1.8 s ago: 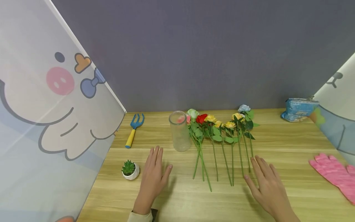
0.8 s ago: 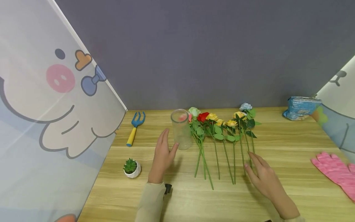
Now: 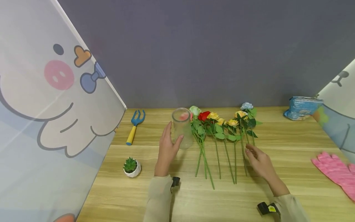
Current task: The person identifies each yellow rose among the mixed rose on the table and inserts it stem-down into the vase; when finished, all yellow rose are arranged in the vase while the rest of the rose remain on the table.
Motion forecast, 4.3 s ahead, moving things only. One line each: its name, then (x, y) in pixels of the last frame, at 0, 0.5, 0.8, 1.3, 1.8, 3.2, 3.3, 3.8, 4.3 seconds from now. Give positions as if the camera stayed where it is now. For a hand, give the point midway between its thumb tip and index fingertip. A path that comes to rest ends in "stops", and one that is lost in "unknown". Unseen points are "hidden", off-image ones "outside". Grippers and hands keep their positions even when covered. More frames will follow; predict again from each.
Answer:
yellow rose: (242, 137) (242, 137) (241, 137) (241, 137) (243, 136) (255, 125) (255, 125) (255, 115) (251, 103)
right hand: (249, 149) (248, 141) (247, 140) (247, 142) (247, 142) (253, 131) (252, 130) (247, 121) (241, 110)

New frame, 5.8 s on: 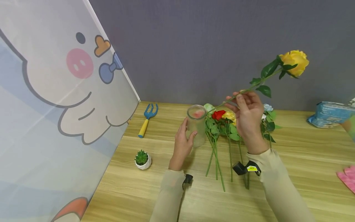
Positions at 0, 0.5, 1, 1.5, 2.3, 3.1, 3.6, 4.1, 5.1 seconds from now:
yellow rose: (256, 86) (241, 86) (224, 85) (211, 83) (203, 83) (198, 92) (196, 116) stops
right hand: (241, 92) (229, 92) (214, 92) (205, 93) (199, 93) (200, 95) (209, 96) (251, 110) (246, 130)

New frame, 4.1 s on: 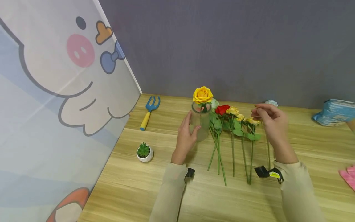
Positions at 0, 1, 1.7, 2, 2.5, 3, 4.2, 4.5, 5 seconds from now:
yellow rose: (232, 136) (232, 136) (232, 136) (232, 136) (233, 136) (234, 136) (240, 132) (242, 130) (248, 126)
right hand: (259, 106) (251, 126) (241, 135) (240, 137) (237, 139) (237, 140) (242, 136) (242, 135) (247, 131)

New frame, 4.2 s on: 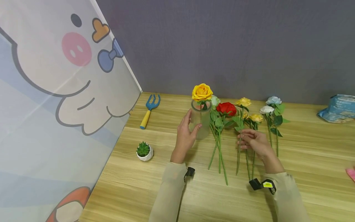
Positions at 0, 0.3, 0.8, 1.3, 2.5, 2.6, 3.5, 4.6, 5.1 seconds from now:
yellow rose: (241, 130) (243, 129) (249, 125) (254, 122) (274, 120) (274, 120) (277, 120) stops
right hand: (244, 134) (244, 133) (249, 130) (251, 128) (268, 123) (268, 123) (270, 123) stops

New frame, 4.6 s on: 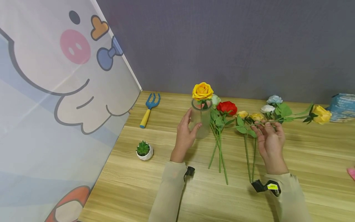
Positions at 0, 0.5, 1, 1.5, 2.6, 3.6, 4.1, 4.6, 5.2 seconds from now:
yellow rose: (280, 120) (281, 120) (283, 120) (283, 120) (283, 102) (285, 81) (274, 70) (258, 66) (250, 65)
right hand: (272, 123) (272, 123) (274, 122) (272, 121) (269, 104) (263, 85) (251, 79) (238, 78) (232, 77)

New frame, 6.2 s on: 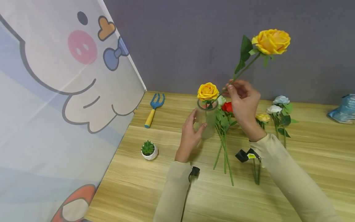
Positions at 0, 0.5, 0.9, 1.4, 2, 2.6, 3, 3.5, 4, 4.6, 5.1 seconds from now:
yellow rose: (246, 68) (238, 72) (229, 85) (214, 104) stops
small yellow rose: (255, 168) (255, 168) (255, 168) (255, 168) (255, 168) (255, 168) (255, 168) (255, 168) (251, 142) (251, 139) (254, 134)
right hand: (229, 82) (225, 86) (223, 92) (245, 107) (279, 119) (261, 133) (258, 137) (256, 141) (255, 142) (254, 141) (256, 138)

